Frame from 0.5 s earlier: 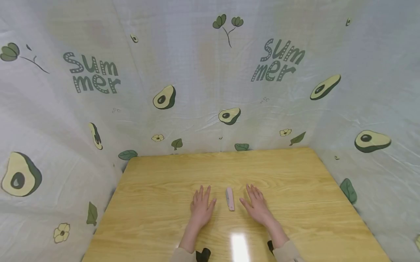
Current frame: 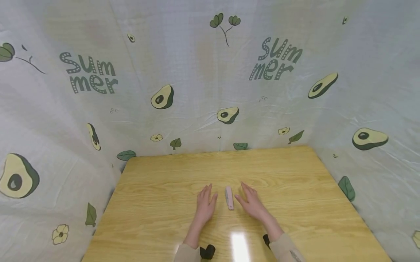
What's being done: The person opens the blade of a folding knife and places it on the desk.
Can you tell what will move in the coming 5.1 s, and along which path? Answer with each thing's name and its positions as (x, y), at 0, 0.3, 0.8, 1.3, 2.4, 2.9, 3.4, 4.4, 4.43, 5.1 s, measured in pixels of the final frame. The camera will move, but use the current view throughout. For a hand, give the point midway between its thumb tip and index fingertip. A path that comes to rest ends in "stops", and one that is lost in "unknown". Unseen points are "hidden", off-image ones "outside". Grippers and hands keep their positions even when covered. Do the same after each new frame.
left hand: (214, 191) (217, 190) (222, 192) (226, 193) (229, 195) (229, 195) (227, 193) (218, 188) (217, 188) (213, 186)
right hand: (241, 191) (240, 191) (238, 192) (236, 192) (231, 192) (232, 192) (233, 191) (241, 188) stops

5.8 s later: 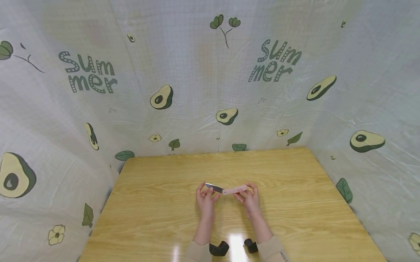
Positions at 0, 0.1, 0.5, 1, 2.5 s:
left hand: (208, 188) (208, 189) (208, 190) (208, 191) (211, 199)

